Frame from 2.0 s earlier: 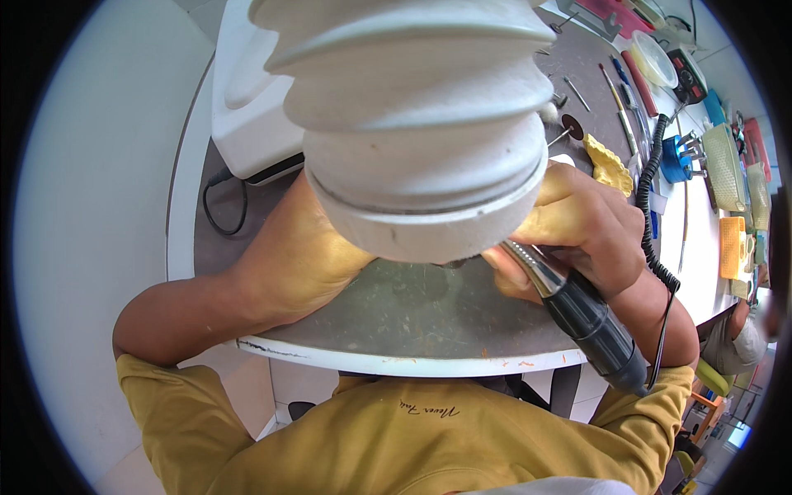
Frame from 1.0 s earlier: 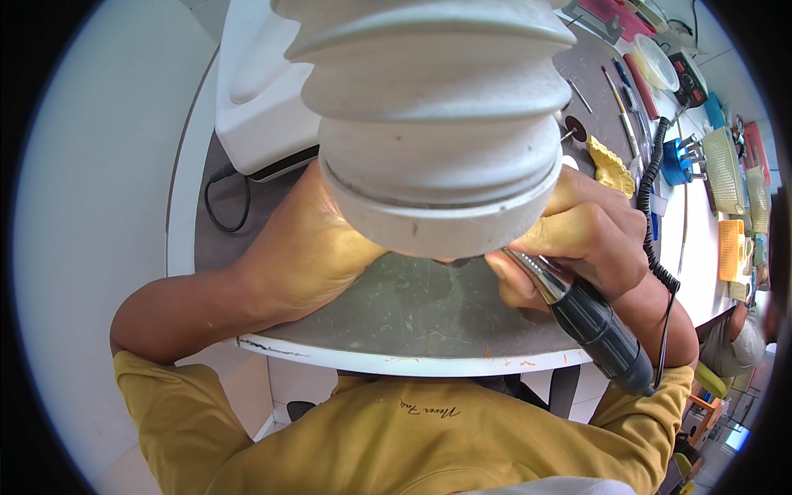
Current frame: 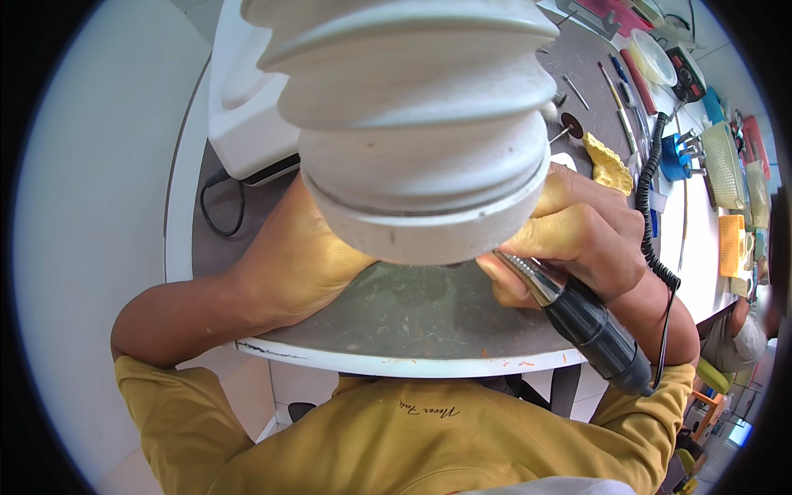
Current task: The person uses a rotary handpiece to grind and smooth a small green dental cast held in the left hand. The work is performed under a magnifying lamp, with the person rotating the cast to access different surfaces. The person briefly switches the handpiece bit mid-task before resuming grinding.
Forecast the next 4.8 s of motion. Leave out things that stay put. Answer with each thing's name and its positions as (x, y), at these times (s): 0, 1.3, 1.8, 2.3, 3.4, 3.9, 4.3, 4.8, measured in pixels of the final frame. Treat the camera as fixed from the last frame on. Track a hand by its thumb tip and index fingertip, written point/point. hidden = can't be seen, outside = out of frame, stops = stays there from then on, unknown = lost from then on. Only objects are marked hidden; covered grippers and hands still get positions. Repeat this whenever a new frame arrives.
left hand: (421, 214)/(426, 159) (417, 232)/(413, 184) (409, 239)/(411, 194) (413, 232)/(414, 186) (429, 233)/(426, 188) (431, 221)/(428, 188) (429, 228)/(427, 186) (418, 235)/(417, 185)
right hand: (471, 241)/(505, 228) (479, 251)/(508, 234) (480, 245)/(509, 228) (480, 246)/(512, 228) (487, 262)/(516, 235) (486, 246)/(520, 216) (471, 251)/(507, 226) (465, 249)/(500, 224)

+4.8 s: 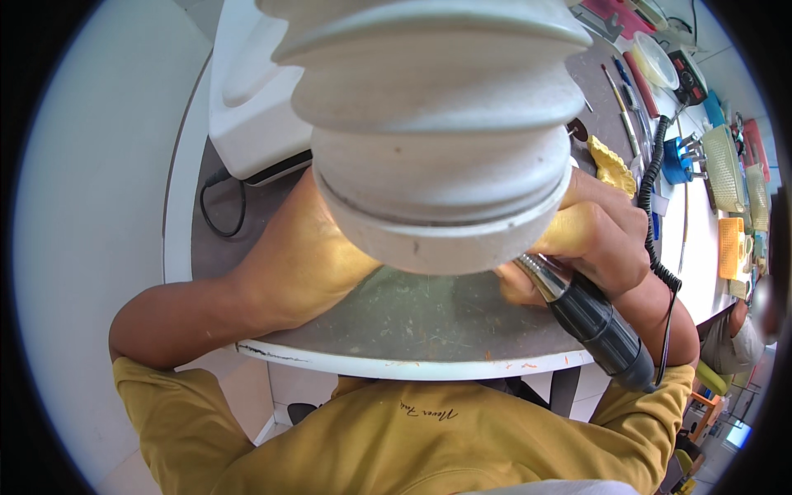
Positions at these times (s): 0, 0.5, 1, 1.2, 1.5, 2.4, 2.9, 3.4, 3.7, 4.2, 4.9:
black and silver rotary handpiece: (587, 316) (588, 321) (591, 323) (589, 321) (596, 322) (599, 323) (594, 320) (602, 324) (596, 319) (602, 320) (593, 323)
left hand: (427, 237)/(426, 186) (430, 241)/(426, 180) (434, 238)/(431, 187) (430, 237)/(427, 190) (435, 238)/(434, 187) (434, 238)/(434, 189) (427, 237)/(429, 189) (432, 240)/(434, 191) (429, 239)/(432, 193) (434, 239)/(439, 186) (426, 232)/(439, 177)
right hand: (475, 252)/(514, 229) (481, 257)/(518, 239) (482, 255)/(524, 236) (479, 257)/(516, 237) (484, 253)/(524, 238) (486, 252)/(526, 239) (479, 250)/(519, 236) (488, 249)/(525, 237) (484, 255)/(523, 236) (488, 254)/(530, 236) (481, 249)/(522, 236)

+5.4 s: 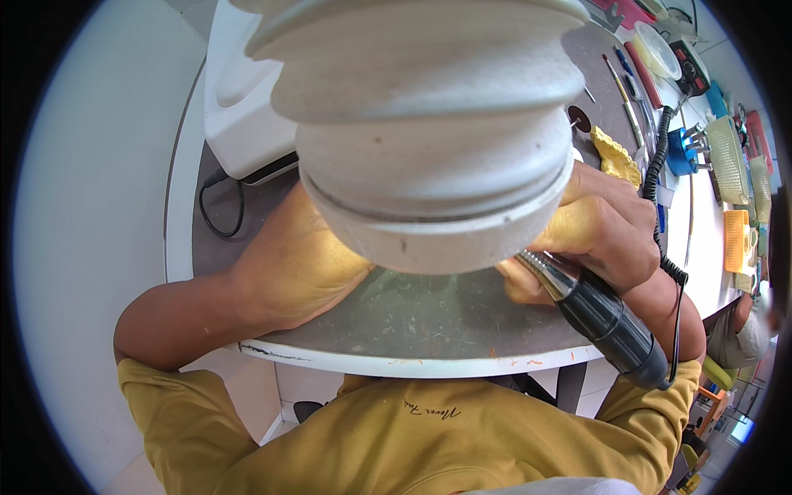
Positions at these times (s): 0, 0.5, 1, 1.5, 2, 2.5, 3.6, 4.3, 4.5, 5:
left hand: (423, 233)/(426, 178) (415, 237)/(418, 187) (425, 235)/(431, 172) (430, 235)/(434, 174) (423, 238)/(425, 168) (425, 233)/(423, 174) (427, 239)/(424, 178) (426, 229)/(431, 164) (434, 242)/(427, 186) (413, 232)/(410, 182)
right hand: (479, 242)/(521, 229) (473, 245)/(508, 227) (492, 249)/(517, 233) (493, 258)/(522, 232) (485, 255)/(517, 233) (486, 255)/(519, 237) (487, 251)/(513, 233) (487, 254)/(517, 235) (486, 257)/(517, 237) (467, 254)/(497, 234)

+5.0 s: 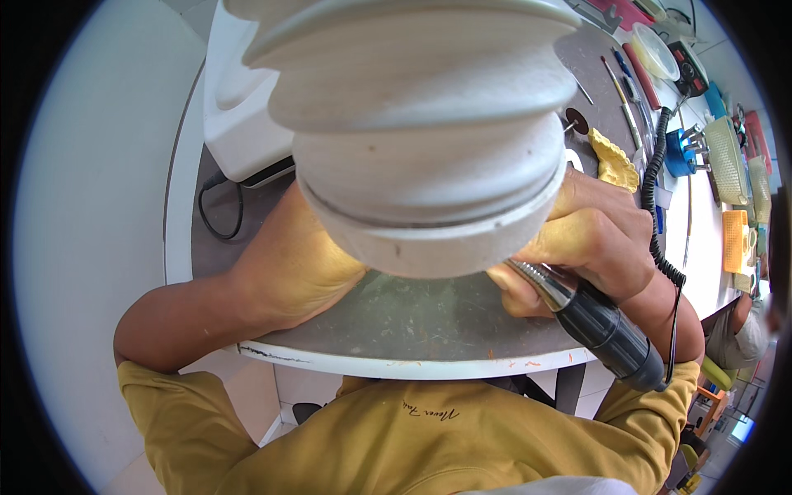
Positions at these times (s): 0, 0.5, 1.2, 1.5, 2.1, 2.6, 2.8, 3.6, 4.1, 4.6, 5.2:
black and silver rotary handpiece: (590, 319) (601, 321) (600, 323) (599, 326) (600, 322) (601, 326) (601, 328) (607, 326) (605, 328) stops
left hand: (419, 234)/(417, 182) (431, 233)/(429, 173) (436, 230)/(434, 177) (433, 232)/(434, 178) (435, 236)/(437, 181) (434, 231)/(440, 166) (435, 230)/(440, 169) (431, 218)/(440, 173) (410, 239)/(414, 199) (412, 229)/(416, 176) (412, 231)/(417, 172)
right hand: (474, 258)/(506, 239) (496, 260)/(524, 236) (489, 251)/(523, 236) (486, 254)/(523, 243) (485, 246)/(519, 237) (495, 253)/(524, 241) (496, 257)/(524, 246) (499, 260)/(526, 245) (501, 256)/(525, 240) (499, 260)/(516, 237) (500, 267)/(513, 245)

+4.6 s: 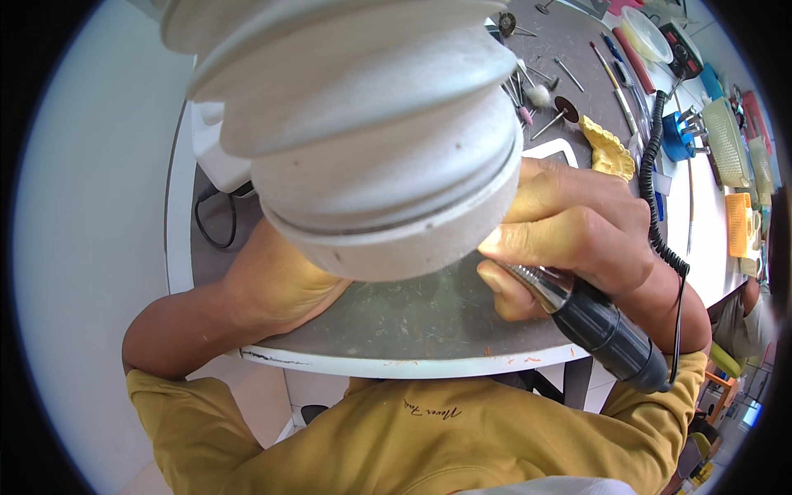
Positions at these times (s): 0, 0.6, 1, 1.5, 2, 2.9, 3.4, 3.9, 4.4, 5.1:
left hand: (395, 230)/(398, 178) (395, 232)/(399, 174) (394, 239)/(395, 176) (396, 241)/(393, 187) (392, 243)/(397, 184) (410, 244)/(418, 192) (408, 244)/(417, 191) (435, 254)/(409, 180) (410, 239)/(409, 171) (405, 234)/(402, 171)
right hand: (479, 255)/(490, 231) (482, 262)/(485, 240) (483, 261)/(486, 239) (483, 262)/(487, 241) (479, 260)/(497, 234) (479, 278)/(490, 247) (480, 279)/(493, 249) (478, 269)/(505, 244) (475, 270)/(490, 246) (474, 267)/(492, 239)

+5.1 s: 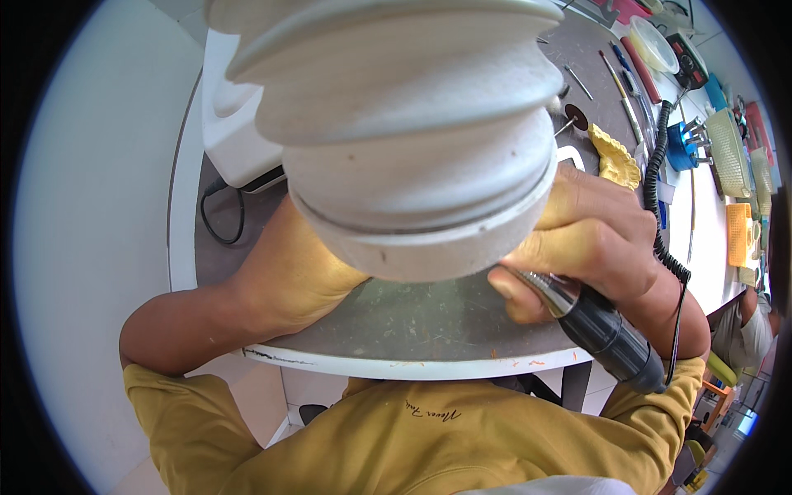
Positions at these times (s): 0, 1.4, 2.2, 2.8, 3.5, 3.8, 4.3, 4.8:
black and silver rotary handpiece: (592, 324) (595, 320) (593, 345) (591, 336) (586, 326) stops
left hand: (415, 235)/(413, 172) (418, 248)/(419, 186) (392, 208)/(406, 162) (400, 200)/(408, 152) (390, 214)/(399, 171) (392, 217)/(401, 173) (390, 217)/(399, 174) (383, 216)/(394, 171)
right hand: (485, 270)/(506, 242) (482, 268)/(503, 241) (494, 286)/(512, 262) (495, 276)/(516, 246) (480, 259)/(513, 231) (483, 256)/(512, 232) (485, 253)/(515, 234) (484, 261)/(516, 235)

